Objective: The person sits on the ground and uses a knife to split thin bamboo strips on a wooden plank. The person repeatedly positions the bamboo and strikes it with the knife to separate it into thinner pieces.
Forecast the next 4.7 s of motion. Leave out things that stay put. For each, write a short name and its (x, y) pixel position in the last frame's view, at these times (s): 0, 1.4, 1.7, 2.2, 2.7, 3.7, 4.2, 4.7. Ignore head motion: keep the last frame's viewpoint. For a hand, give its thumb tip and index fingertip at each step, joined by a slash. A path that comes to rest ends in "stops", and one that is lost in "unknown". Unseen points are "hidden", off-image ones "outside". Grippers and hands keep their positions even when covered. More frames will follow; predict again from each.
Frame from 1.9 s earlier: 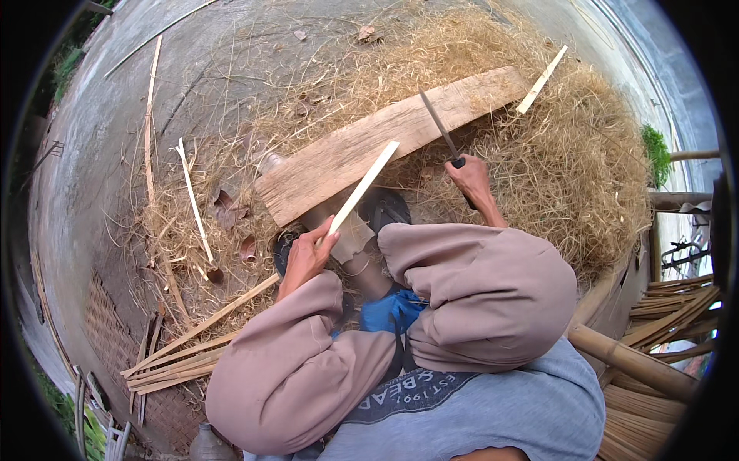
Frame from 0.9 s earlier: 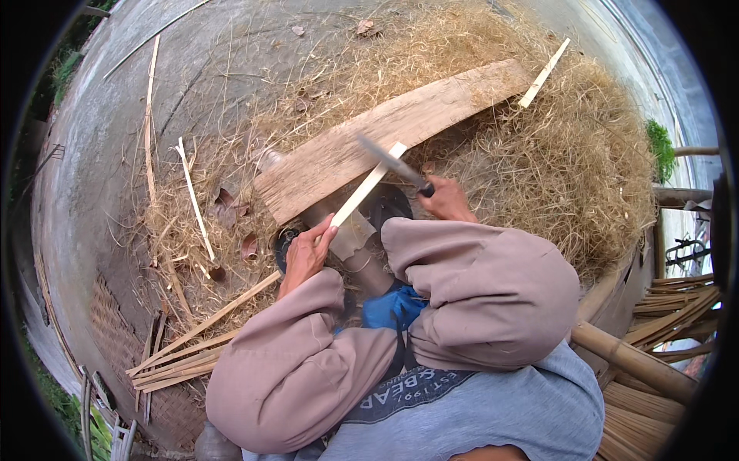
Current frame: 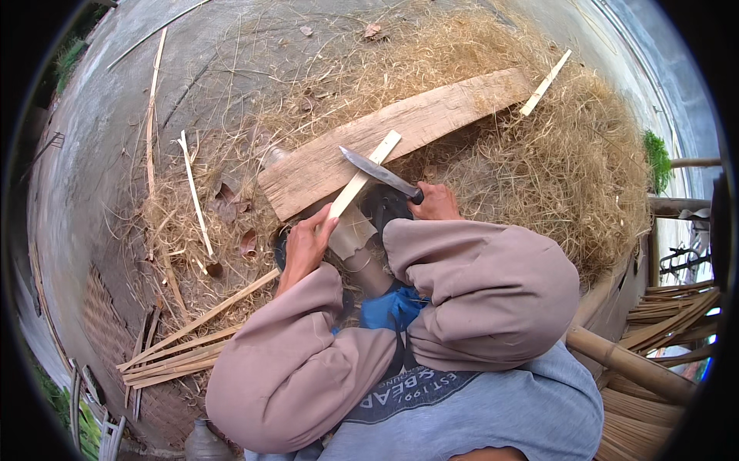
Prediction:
black-handled knife: (385, 175) (396, 163) (371, 203) (400, 157) (434, 149) (378, 196) (383, 189) (423, 155)
left hand: (334, 219)/(325, 207) (335, 225)/(328, 214) (330, 227)/(320, 214) (329, 228)/(319, 217) (323, 221)/(323, 246) (327, 222)/(326, 250) stops
right hand: (403, 207)/(413, 197) (416, 193)/(427, 191) (407, 220)/(416, 208) (415, 193)/(426, 188) (417, 178)/(423, 178) (414, 218)/(422, 207) (418, 213)/(428, 203) (424, 190)/(433, 192)

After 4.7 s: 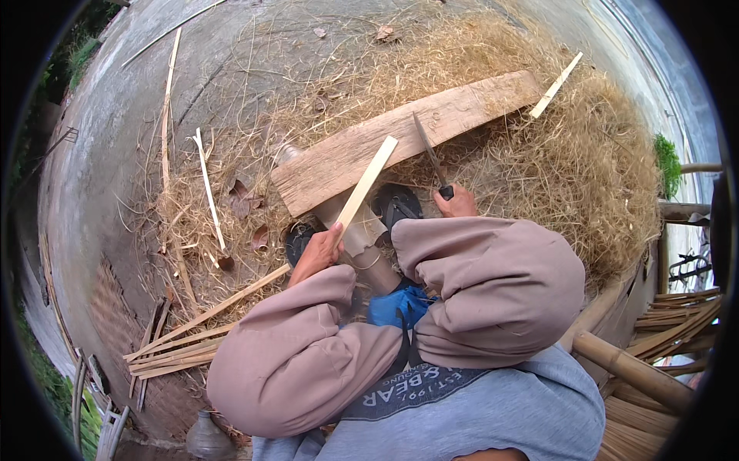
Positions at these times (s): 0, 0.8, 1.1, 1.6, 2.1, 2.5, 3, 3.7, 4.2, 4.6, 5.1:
black-handled knife: (433, 158) (411, 173) (442, 150) (433, 154) (395, 182) (392, 185) (418, 156) (392, 159) (390, 150) (393, 150) (387, 151)
short flat bamboo strip: (366, 183) (365, 186) (353, 179) (353, 180) (359, 184) (355, 185) (342, 202) (345, 192) stops
left hand: (338, 223)/(339, 250) (340, 225)/(341, 251) (333, 223)/(349, 241) (337, 231)/(331, 242) (343, 234)/(336, 247) (338, 234)/(330, 244) (319, 245)/(308, 237) (311, 226)/(300, 231) stops
right hand: (433, 193)/(442, 195) (433, 202)/(443, 195) (437, 187)/(449, 194) (431, 190)/(439, 188) (416, 210)/(427, 202) (420, 202)/(434, 195) (423, 191)/(432, 185) (401, 187)/(413, 177) (402, 184)/(416, 179) (403, 183)/(416, 178) (397, 182)/(412, 179)

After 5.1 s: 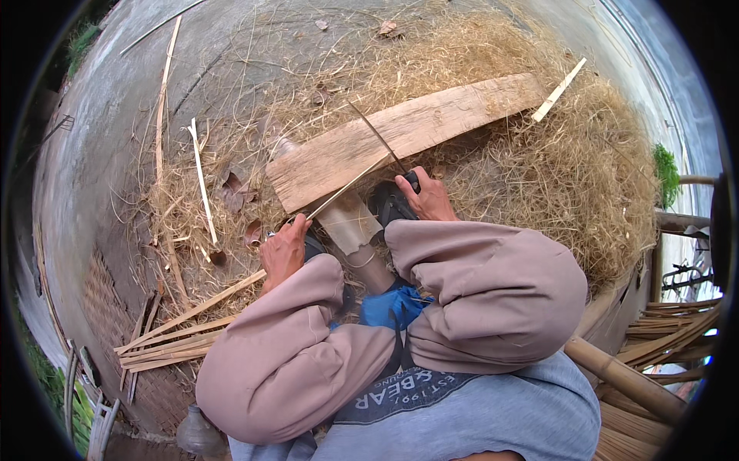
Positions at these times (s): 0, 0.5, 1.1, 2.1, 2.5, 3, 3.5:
black-handled knife: (388, 148) (389, 139) (388, 149) (395, 131) (393, 148) (385, 153) (390, 153)

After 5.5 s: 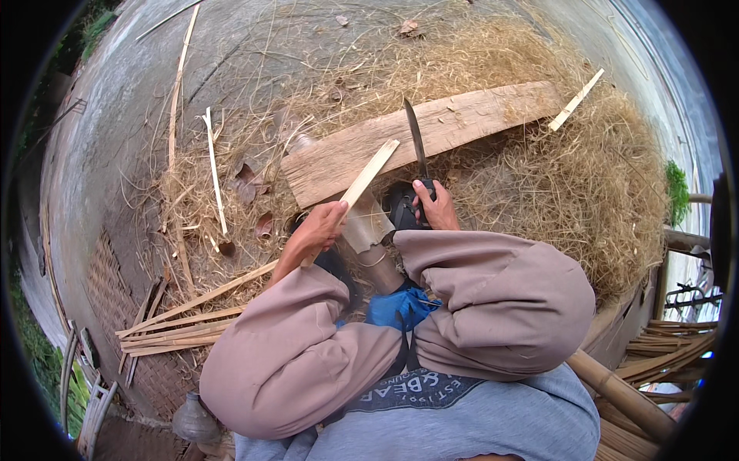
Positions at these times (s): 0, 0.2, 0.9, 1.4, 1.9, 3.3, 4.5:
black-handled knife: (420, 152) (412, 152) (407, 147) (394, 151) (383, 140) (371, 174) (390, 152)
left hand: (347, 200)/(343, 223) (346, 205)/(338, 228) (338, 203)/(326, 210) (341, 207)/(328, 212) stops
right hand: (415, 181)/(416, 192) (416, 183)/(419, 193) (417, 180)/(427, 181) (407, 180)/(423, 179) (404, 179)/(420, 176) (401, 196)/(418, 183) (409, 182)/(428, 181)

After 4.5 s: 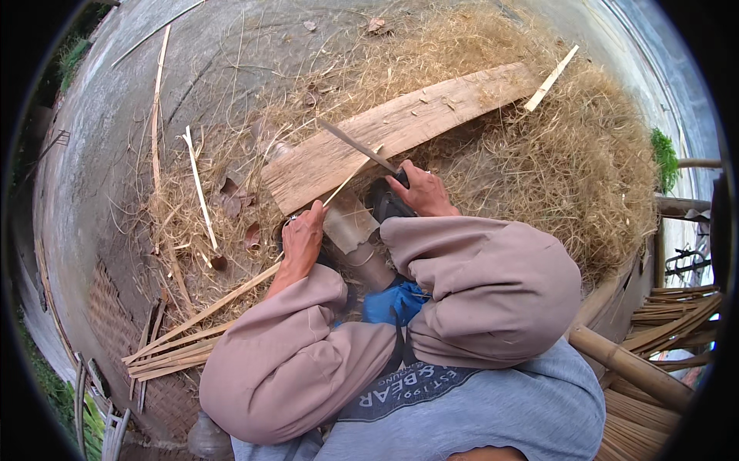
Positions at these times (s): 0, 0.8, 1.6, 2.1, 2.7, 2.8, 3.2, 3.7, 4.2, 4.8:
short flat bamboo strip: (349, 179) (346, 181) (342, 185) (335, 184) (332, 183) (331, 183) (323, 188) stops
left hand: (325, 211)/(316, 216) (325, 212)/(315, 216) (322, 217)/(316, 221) (316, 202)/(307, 227) (311, 201)/(298, 228) (310, 201)/(297, 228) (302, 208)/(283, 239) (303, 208)/(284, 235) (304, 205)/(286, 231) (302, 210)/(290, 234)
right hand: (388, 179)/(408, 175) (391, 176)/(409, 174) (378, 186)/(397, 181) (387, 185)/(406, 179) (384, 186)/(400, 178) (386, 187)/(402, 180) (383, 191)/(397, 183) (379, 192)/(394, 182) (378, 189)/(396, 181) (379, 188)/(394, 191)

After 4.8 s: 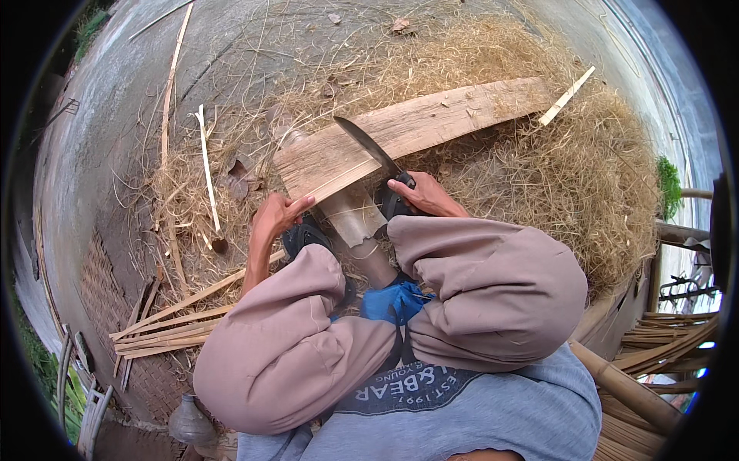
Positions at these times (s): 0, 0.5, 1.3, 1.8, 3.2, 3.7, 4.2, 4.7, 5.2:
black-handled knife: (376, 152) (366, 142) (353, 167) (371, 157) (385, 152) (365, 155) (388, 148) (391, 152) (395, 153)
short flat bamboo strip: (341, 181) (346, 180) (348, 181) (354, 179) (354, 182) (351, 185) (356, 182) (354, 182) (347, 186)
left hand: (314, 198)/(298, 221) (320, 206)/(308, 212) (323, 210)/(313, 216) (326, 212)/(316, 215) (333, 213)/(328, 225) (328, 215)/(323, 218) (329, 213)/(323, 218) (330, 213)/(322, 217) (323, 211)/(316, 233)
right hand: (393, 185)/(407, 190) (390, 176)/(408, 165) (387, 196)/(407, 187) (396, 186)/(416, 181) (394, 181)/(408, 184) (385, 187)/(403, 184) (394, 181)/(412, 182) (398, 183)/(415, 188) (404, 185)/(415, 191)

